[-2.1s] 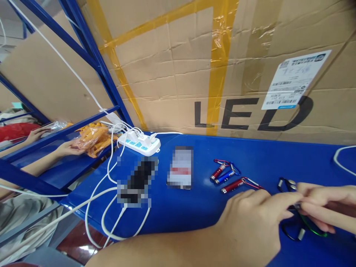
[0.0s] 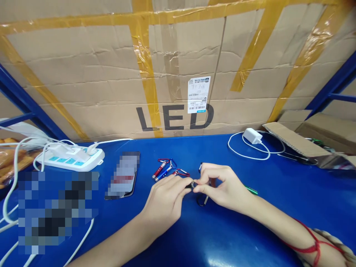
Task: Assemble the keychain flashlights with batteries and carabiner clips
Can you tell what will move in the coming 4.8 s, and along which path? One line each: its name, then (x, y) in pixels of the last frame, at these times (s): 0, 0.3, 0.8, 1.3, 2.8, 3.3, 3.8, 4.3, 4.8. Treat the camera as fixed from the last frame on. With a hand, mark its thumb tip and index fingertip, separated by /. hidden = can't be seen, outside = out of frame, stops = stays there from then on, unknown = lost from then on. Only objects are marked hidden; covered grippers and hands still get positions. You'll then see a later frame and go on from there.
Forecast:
black keychain flashlight: (190, 185) (187, 183) (188, 185) (191, 188) (192, 189) (190, 193) (191, 191) (186, 185) (194, 196)
left hand: (186, 185)/(194, 184) (187, 184)/(196, 182) (190, 186)/(197, 189) (191, 189)/(198, 190) (192, 191)/(200, 200) (191, 193)/(192, 200) (188, 189)/(193, 197) (188, 185)/(194, 180) (193, 195)/(207, 192)
right hand: (191, 189)/(203, 192) (191, 183)/(199, 187) (194, 186)/(196, 184) (195, 189)/(203, 189) (203, 188)/(200, 191) (200, 193)/(200, 195) (193, 193)/(204, 197) (190, 191)/(200, 191) (194, 200)/(209, 198)

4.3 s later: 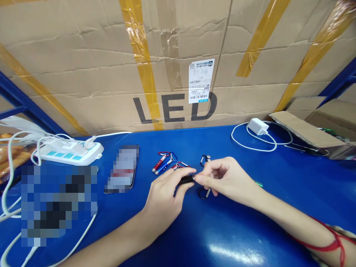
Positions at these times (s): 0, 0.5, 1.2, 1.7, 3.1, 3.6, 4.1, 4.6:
black keychain flashlight: (187, 179) (196, 190) (188, 181) (190, 182) (192, 181) (192, 179) (192, 179) (195, 182)
left hand: (188, 179)/(195, 174) (195, 189)/(209, 186) (190, 182)/(199, 182) (191, 184)/(201, 182) (189, 180)/(198, 181) (190, 179)/(199, 177) (190, 179)/(197, 176) (194, 183)/(204, 178)
right hand: (191, 185)/(202, 185) (195, 195)/(211, 192) (198, 181)/(193, 178) (201, 179)/(196, 183) (196, 184)/(205, 186) (194, 181)/(205, 185) (193, 180)/(204, 183) (198, 189)/(204, 183)

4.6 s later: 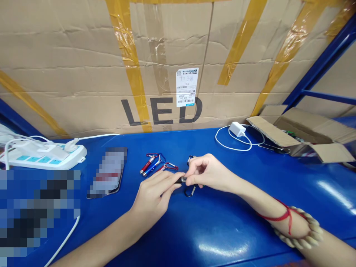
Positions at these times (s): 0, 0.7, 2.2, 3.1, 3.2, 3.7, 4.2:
black keychain flashlight: (180, 180) (178, 180) (178, 184) (177, 182) (178, 182) (172, 181) (166, 177)
left hand: (178, 181)/(188, 176) (178, 180)/(188, 177) (176, 185)/(185, 182) (178, 182)/(186, 177) (179, 181)/(187, 176) (176, 180)/(178, 182) (174, 174)/(175, 172)
right hand: (182, 186)/(188, 181) (182, 185)/(188, 176) (179, 185)/(185, 187) (178, 183)/(189, 184) (179, 182)/(190, 183) (179, 180)/(186, 178) (185, 162)/(185, 164)

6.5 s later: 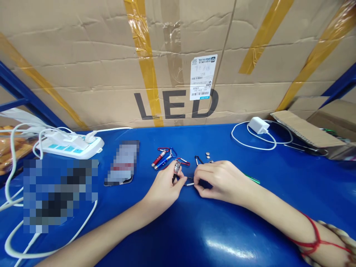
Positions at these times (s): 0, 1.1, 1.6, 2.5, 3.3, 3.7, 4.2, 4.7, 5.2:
black keychain flashlight: (176, 172) (175, 173) (185, 173) (186, 166) (184, 174) (183, 169) (179, 171) hidden hidden
black carabiner clip: (190, 182) (189, 174) (195, 162) (192, 164) (194, 170) (191, 167) (190, 166) (182, 165) (182, 165)
green keychain flashlight: (252, 179) (252, 179) (252, 179) (252, 179) (252, 179) (252, 179) (252, 179) (240, 175) (232, 172)
left hand: (185, 175)/(181, 177) (188, 171)/(179, 178) (189, 171)/(189, 183) (186, 168)/(190, 178) (183, 173)/(182, 173) (181, 171)/(186, 166) (179, 171)/(181, 165) (178, 169)/(182, 163) (185, 175)/(191, 175)
right hand: (198, 183)/(198, 186) (191, 177)/(188, 179) (200, 166)/(190, 157) (196, 168)/(186, 157) (201, 166)/(194, 168) (198, 167)/(193, 166) (201, 163)/(198, 164) (215, 164)/(227, 161) (215, 158)/(218, 156)

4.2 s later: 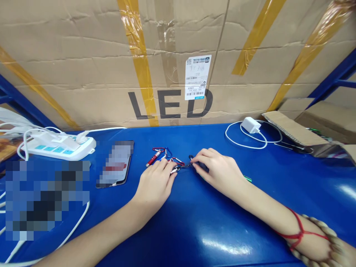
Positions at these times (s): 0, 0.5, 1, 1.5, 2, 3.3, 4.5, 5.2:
black keychain flashlight: (174, 171) hidden hidden hidden (161, 175) stops
black carabiner clip: (185, 165) (177, 164) (177, 164) (177, 164) (177, 164) (177, 164) (177, 164) hidden
green keychain flashlight: (248, 179) (236, 175) (226, 171) (219, 169) (211, 163) (192, 202) (172, 183) (177, 174)
silver button battery: hidden hidden hidden hidden hidden (203, 154) (206, 154) (184, 173)
left hand: (174, 171)/(176, 165) (172, 168)/(177, 162) (180, 175)/(185, 175) (181, 178)/(187, 178) (194, 204)/(197, 206) (188, 198)/(193, 205) (187, 177)/(185, 192) (184, 173)/(188, 185)
right hand: (196, 162)/(193, 164) (209, 163)/(221, 160) (210, 157)/(213, 155) (213, 152)/(218, 156) (214, 165)/(208, 154) (207, 155)/(202, 153) (209, 154)/(206, 154) (190, 175)/(184, 175)

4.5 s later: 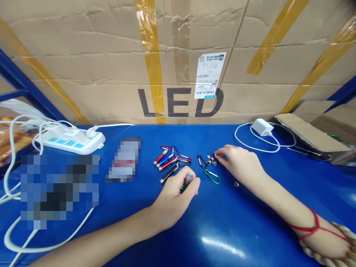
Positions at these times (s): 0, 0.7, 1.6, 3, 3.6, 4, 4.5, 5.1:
green keychain flashlight: (186, 183) (191, 174) (192, 178) (192, 179) (186, 173) (187, 174) stops
silver button battery: (214, 155) (195, 173) hidden hidden hidden hidden hidden hidden
left hand: (197, 177)/(195, 192) (194, 173)/(198, 185) (195, 178)/(197, 192) (202, 183)/(208, 180) (196, 174)/(201, 170) (195, 173)/(200, 172) (196, 173)/(200, 174) (197, 176)/(201, 178)
right hand: (218, 155)/(215, 155) (202, 176)/(195, 175) (202, 180)/(197, 181) (204, 176)/(196, 176) (204, 164)/(203, 158) (210, 163)/(207, 155) (217, 162)/(211, 153) (211, 160)/(206, 159)

